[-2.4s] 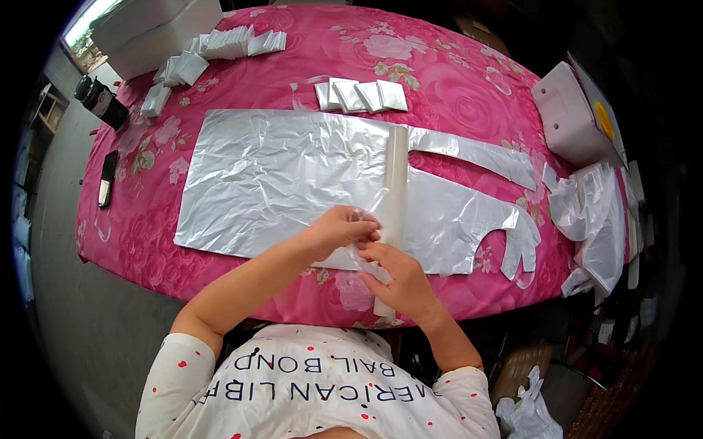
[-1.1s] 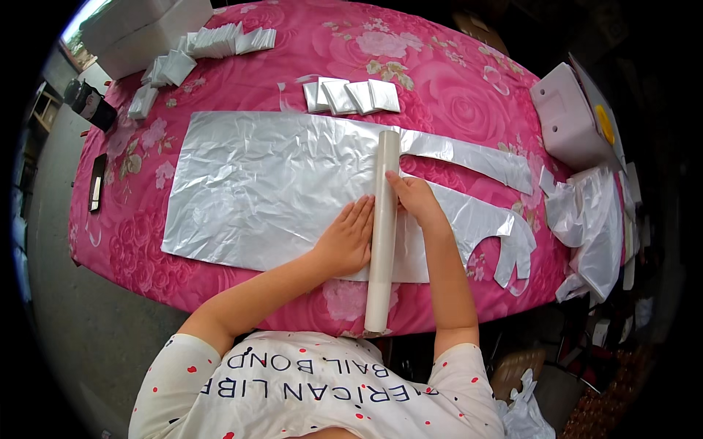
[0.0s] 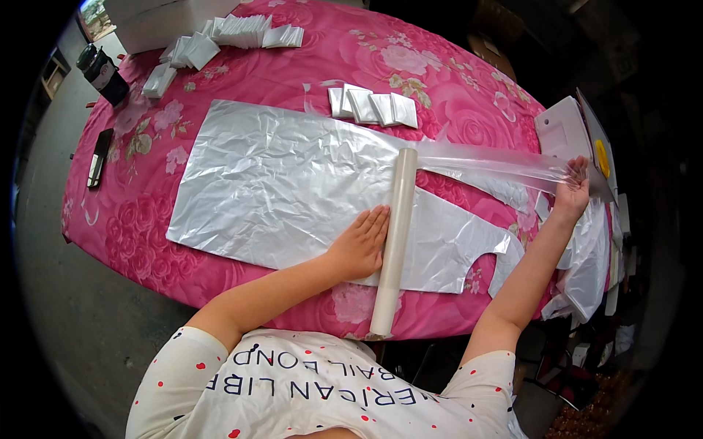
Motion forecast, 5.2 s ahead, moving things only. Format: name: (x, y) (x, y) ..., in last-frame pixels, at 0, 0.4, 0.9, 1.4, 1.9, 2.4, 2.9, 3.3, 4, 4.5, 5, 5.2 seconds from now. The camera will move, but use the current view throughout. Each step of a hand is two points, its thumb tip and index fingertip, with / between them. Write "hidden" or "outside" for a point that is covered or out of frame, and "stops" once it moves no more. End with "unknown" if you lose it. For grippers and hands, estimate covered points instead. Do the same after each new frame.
cream plastic rolling tube: (397, 239) (397, 239) (397, 239) (397, 239) (397, 239) (380, 236) (255, 210) (206, 193) (226, 169) (249, 182) (255, 202) (269, 228)
thin translucent plastic apron: (335, 198) (328, 197) (301, 195) (307, 198) (326, 197) (326, 196) (259, 200) (214, 175) (233, 139) (257, 151) (263, 171) (282, 199)
left hand: (379, 249)/(386, 216) (379, 251)/(384, 217) (327, 261)/(335, 230) (273, 242)/(272, 214) (380, 197)/(386, 169) (355, 192)/(366, 168) (195, 247)/(191, 221) (213, 273)/(182, 244) (230, 262)/(243, 249) (264, 279)/(262, 257) (247, 261)/(264, 258) (247, 275)/(259, 286)
right hand: (586, 178)/(583, 157) (386, 123)/(377, 97) (271, 195)/(277, 161) (363, 147)/(364, 134) (494, 204)/(516, 196) (371, 249)/(371, 212) (275, 224)/(264, 197) (193, 202)/(186, 175) (198, 182)/(217, 153) (222, 180)/(242, 157) (234, 210)/(248, 192) (270, 195)/(277, 183)

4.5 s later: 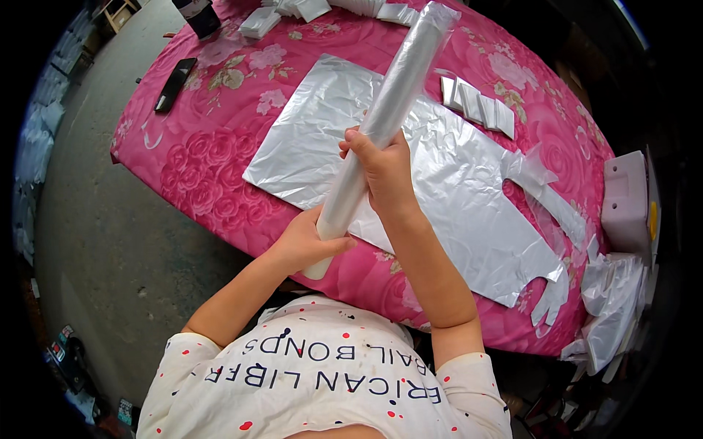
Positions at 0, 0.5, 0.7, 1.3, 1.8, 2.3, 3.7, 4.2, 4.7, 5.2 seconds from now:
cream plastic rolling tube: (371, 143) (369, 165) (370, 195) (347, 240) (305, 272) (371, 213) (462, 191) (429, 152) stops
thin translucent plastic apron: (384, 115) (384, 136) (388, 170) (368, 223) (430, 203) (411, 203) (412, 204) (406, 218) (407, 220) (401, 241)
left hand: (352, 245)/(351, 223) (345, 222)/(354, 224) (330, 236)/(334, 250) (311, 290)/(308, 283) (270, 309)/(280, 295) (331, 203)/(349, 186) (363, 296)/(400, 255) (365, 309)/(398, 277) (359, 289)/(377, 282) (384, 250)/(400, 220)
right hand: (348, 132)/(363, 116) (345, 166)/(357, 153) (383, 162)/(384, 153) (420, 173)/(419, 181) (495, 169)/(494, 174) (468, 159)/(468, 165) (483, 244)/(495, 220) (454, 174)/(457, 150) (417, 255)/(405, 235) (418, 247)/(414, 236)

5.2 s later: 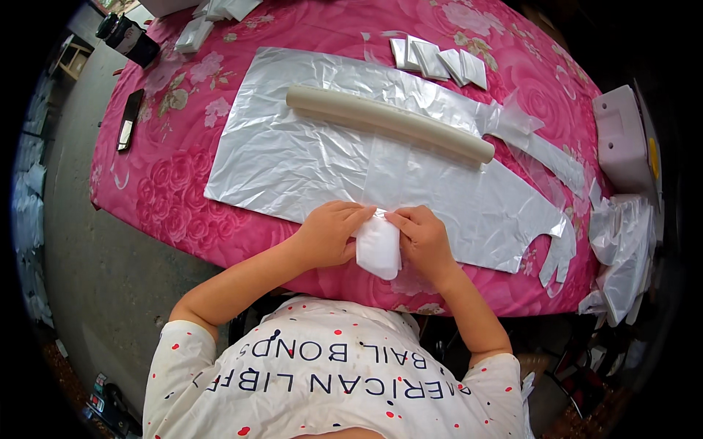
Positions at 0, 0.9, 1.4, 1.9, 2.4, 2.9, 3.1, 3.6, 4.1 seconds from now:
thin translucent plastic apron: (379, 225) (388, 189) (381, 209) (381, 179) (386, 181) (384, 180) (379, 177) (261, 267) (365, 163)
left hand: (362, 237)/(373, 203) (366, 209)/(379, 184) (357, 233)/(375, 205) (365, 194)/(349, 157) (399, 211)/(388, 156) (393, 212)/(370, 152) (338, 235)/(339, 214) (276, 284)/(288, 287) (286, 270)/(282, 252)
right hand: (398, 227)/(392, 217) (411, 202)/(398, 182) (399, 220)/(393, 210) (398, 183)/(400, 194) (397, 182)/(401, 196) (404, 204)/(413, 194) (372, 182)/(380, 154) (257, 280)/(250, 240) (384, 159)/(384, 155)

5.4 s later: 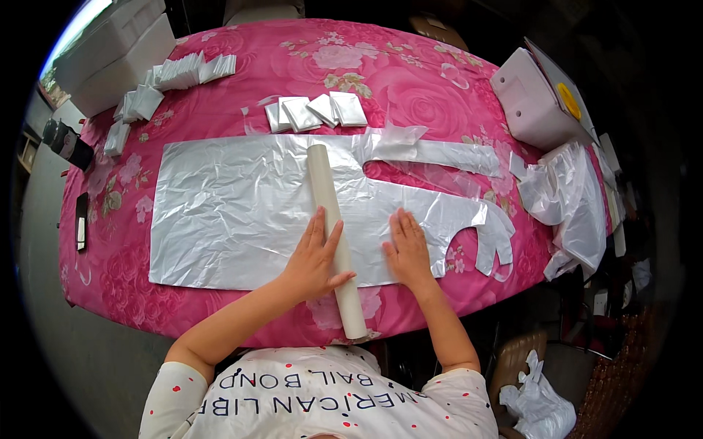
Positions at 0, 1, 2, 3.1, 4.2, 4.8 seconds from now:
cream plastic rolling tube: (334, 239) (346, 235) (357, 236) stops
left hand: (349, 274)/(338, 223) (368, 259)/(362, 224) (250, 230)/(253, 206) (343, 254)/(342, 219) (325, 217)/(325, 189) (320, 146)/(331, 154)
right hand: (387, 243)/(397, 218) (454, 230)/(456, 228) (353, 321)/(369, 314) (382, 143)/(371, 141) (282, 253)/(278, 210) (350, 283)/(368, 234)

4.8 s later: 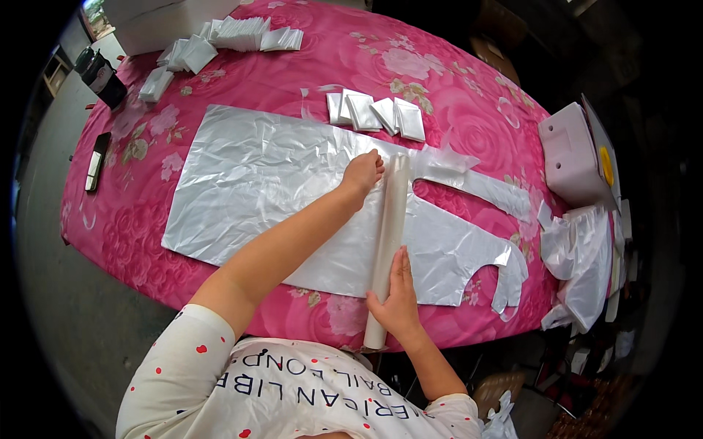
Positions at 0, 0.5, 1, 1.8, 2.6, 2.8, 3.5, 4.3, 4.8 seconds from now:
cream plastic rolling tube: (389, 248) (306, 233) (239, 223) (179, 198) (222, 197) (221, 207) (255, 217) (251, 297) (229, 326)
thin translucent plastic apron: (330, 203) (290, 206) (230, 204) (173, 172) (219, 171) (220, 176) (260, 187) (263, 278) (359, 218)
left hand: (374, 149)/(379, 159) (232, 189)/(243, 182) (186, 286)/(193, 275) (182, 322)/(205, 288) (237, 313)/(239, 291) (218, 324)/(252, 296) (226, 273)/(248, 277) (234, 343)/(233, 334) (197, 356)/(212, 347)
right hand: (372, 293)/(402, 249) (267, 321)/(241, 286) (216, 272)/(198, 225) (161, 189)/(174, 173) (230, 269)/(226, 237) (233, 288)/(223, 259) (232, 300)/(240, 282) (301, 222)/(305, 226) (417, 159)/(416, 164)

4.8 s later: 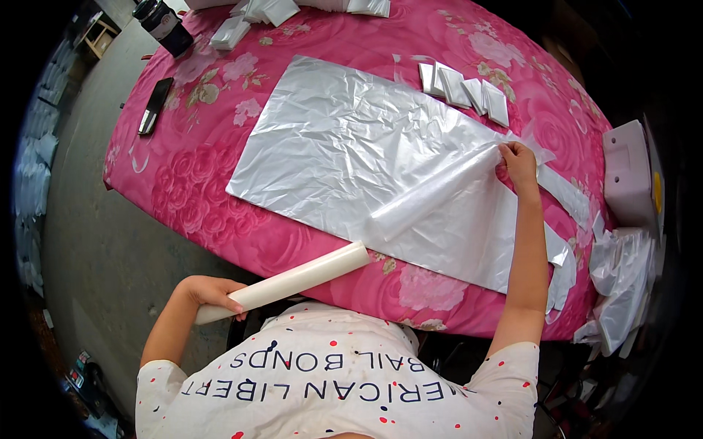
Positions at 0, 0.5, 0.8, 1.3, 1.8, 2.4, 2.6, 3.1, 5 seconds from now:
cream plastic rolling tube: (286, 284) (384, 193) (384, 193) (432, 194) (402, 223) (431, 136) stops
thin translucent plastic apron: (434, 192) (408, 182) (415, 176) (404, 186) (397, 192) (395, 206) (392, 209) (385, 234) (397, 192)
left hand: (245, 313)/(260, 304) (368, 246)/(387, 208) (369, 292)/(391, 240) (373, 296)/(393, 243) (385, 309)/(396, 258) (345, 290)/(364, 282) (348, 293)/(366, 286) (370, 242)/(384, 215) (381, 211)/(382, 183)
right hand: (497, 143)/(496, 148) (443, 126)/(443, 131) (451, 118)/(454, 115) (449, 218)/(453, 189) (426, 237)/(420, 208) (410, 234)/(393, 219) (405, 248)/(387, 230) (405, 234)/(398, 223) (407, 215)/(405, 213)

